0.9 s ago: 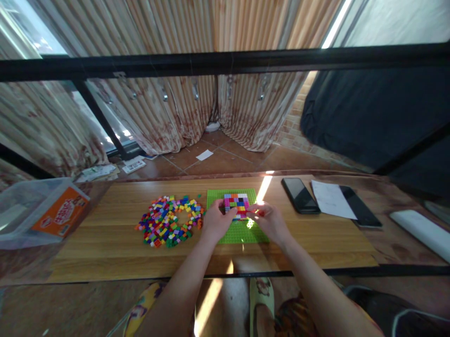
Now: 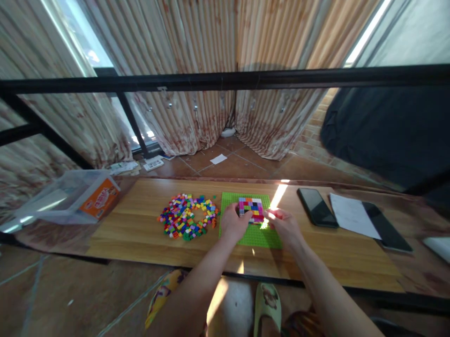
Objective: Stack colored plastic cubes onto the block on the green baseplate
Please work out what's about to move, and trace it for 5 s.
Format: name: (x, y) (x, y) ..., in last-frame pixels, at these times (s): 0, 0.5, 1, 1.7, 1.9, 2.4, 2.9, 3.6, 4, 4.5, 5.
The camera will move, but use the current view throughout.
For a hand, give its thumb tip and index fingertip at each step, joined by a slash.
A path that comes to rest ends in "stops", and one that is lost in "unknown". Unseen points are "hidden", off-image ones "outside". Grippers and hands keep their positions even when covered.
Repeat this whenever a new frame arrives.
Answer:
thin red plastic tool: (276, 214) (245, 222) (210, 234) (212, 229) (213, 229) (216, 226) (217, 227) (218, 227) (218, 227) (220, 228) (222, 228)
left hand: (250, 213)/(242, 208) (208, 198)/(207, 195) (178, 214)/(182, 211) (180, 214)/(187, 208) (181, 214)/(188, 209) (175, 211)/(182, 206) (182, 217)/(192, 203) (193, 216)/(199, 208) (197, 215)/(199, 207) (190, 217)/(198, 206) (194, 214)/(197, 211)
right hand: (263, 212)/(265, 218) (236, 221)/(235, 223) (209, 239)/(204, 241) (210, 236)/(204, 233) (211, 235)/(204, 234) (214, 229)/(209, 229) (214, 230)/(209, 230) (216, 230)/(210, 230) (216, 231)/(211, 231) stops

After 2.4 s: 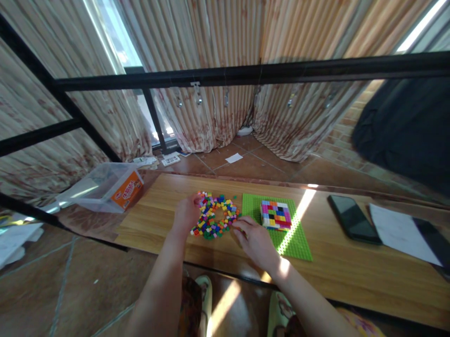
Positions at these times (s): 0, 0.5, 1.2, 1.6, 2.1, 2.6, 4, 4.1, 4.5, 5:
thin red plastic tool: (238, 227) (239, 227) (240, 228) (240, 228) (241, 229) (244, 229) (293, 220) stops
left hand: (195, 207)/(202, 202) (202, 213)/(211, 200) (213, 213)/(219, 206) (217, 212)/(219, 205) (210, 214)/(217, 203) (214, 211)/(217, 209) (257, 208)/(255, 206) (260, 211)/(257, 206) (274, 220)/(266, 209) (273, 220)/(265, 209)
right hand: (236, 229)/(230, 228) (236, 230)/(231, 229) (238, 230)/(231, 229) (238, 232)/(232, 231) (240, 232)/(234, 232) (242, 231)/(236, 232) (286, 222)/(282, 224) stops

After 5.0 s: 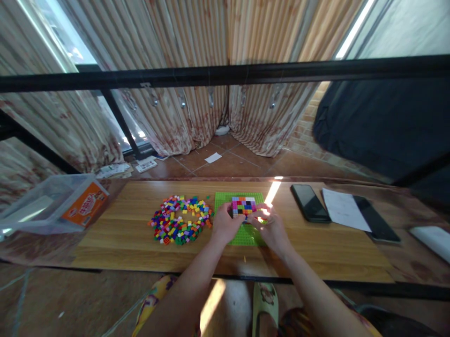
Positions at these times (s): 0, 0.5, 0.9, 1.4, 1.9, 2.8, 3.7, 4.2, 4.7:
thin red plastic tool: (259, 213) (266, 211) (262, 210) (261, 211) (262, 211) (266, 218) (265, 219) (265, 212) (266, 213)
left hand: (243, 215)/(236, 206) (186, 203)/(191, 194) (191, 207)/(196, 200) (196, 207)/(198, 206) (195, 206)/(199, 205) (252, 214)/(252, 213) (248, 215)/(237, 199) (248, 215)/(237, 199) (233, 204)/(227, 198)
right hand: (250, 216)/(248, 220) (259, 211)/(257, 212) (255, 211)/(253, 212) (255, 212)/(252, 213) (254, 211)/(252, 213) (256, 217)/(251, 215) (258, 218)/(253, 217) (255, 213)/(256, 218) unknown

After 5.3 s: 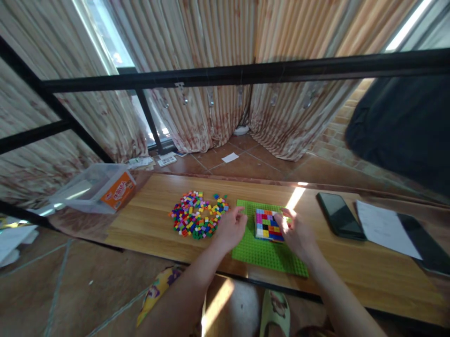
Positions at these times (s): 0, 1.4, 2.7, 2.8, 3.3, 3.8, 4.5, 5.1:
thin red plastic tool: (287, 220) (287, 218) (266, 208) (266, 208) (265, 208) hidden hidden (263, 214)
left hand: (243, 215)/(245, 209) (233, 210)/(238, 210) (252, 211)/(257, 199) (251, 211)/(255, 197) (252, 210)/(253, 199) (237, 206)/(241, 195) (226, 222)/(229, 222) (245, 210)/(246, 214)
right hand: (277, 215)/(278, 212) (277, 209)/(273, 206) (259, 206)/(256, 208) (257, 206)/(254, 211) (256, 206)/(255, 216) (263, 203)/(262, 214) (265, 205)/(262, 209) (254, 212)/(248, 208)

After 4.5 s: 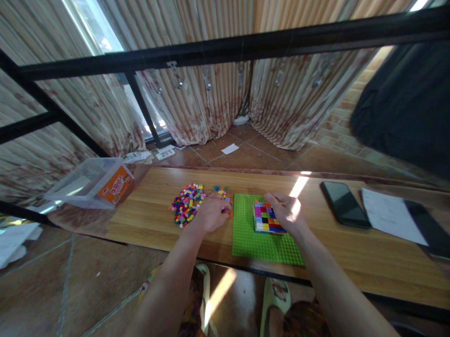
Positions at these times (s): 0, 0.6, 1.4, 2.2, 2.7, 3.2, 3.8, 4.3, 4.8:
thin red plastic tool: hidden (266, 205) (272, 203) (271, 202) (273, 201) (242, 213) (240, 211) (238, 209) (284, 199)
left hand: (228, 214)/(230, 214) (246, 202)/(248, 205) (251, 197)/(256, 197) (258, 198)/(260, 204) (252, 193)/(256, 201) (215, 177)/(222, 182) (214, 180)/(220, 185) (222, 183)/(226, 189) (246, 196)/(251, 201)
right hand: (267, 195)/(264, 200) (256, 204)/(250, 200) (261, 201)/(261, 200) (259, 202)/(257, 201) (263, 200)/(263, 198) (236, 211)/(230, 212) (224, 215)/(222, 217) (232, 207)/(227, 210) (273, 198)/(272, 195)

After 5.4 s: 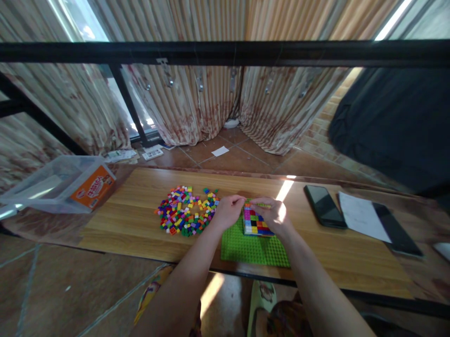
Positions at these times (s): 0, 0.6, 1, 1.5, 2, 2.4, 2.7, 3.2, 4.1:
thin red plastic tool: (261, 206) (262, 206) (261, 207) (271, 207) (271, 208) (271, 208) (271, 206) (269, 205) (264, 207)
small orange cube: hidden hidden hidden hidden hidden (218, 197) (246, 198) (256, 200) (252, 202)
left hand: (243, 200)/(248, 201) (250, 203)/(253, 207) (249, 204)/(254, 207) (218, 200)/(220, 199) (207, 202)/(211, 200) (217, 200)/(219, 201) (244, 202)/(246, 200) (254, 203)/(254, 199) (251, 203)/(250, 197)
right hand: (251, 203)/(250, 204) (250, 206)/(247, 205) (251, 207)/(248, 206) (260, 204)/(257, 205) (260, 205)/(257, 206) (261, 204)/(258, 204) (257, 201)/(254, 198) (257, 201)/(253, 199) (257, 206)/(251, 201)

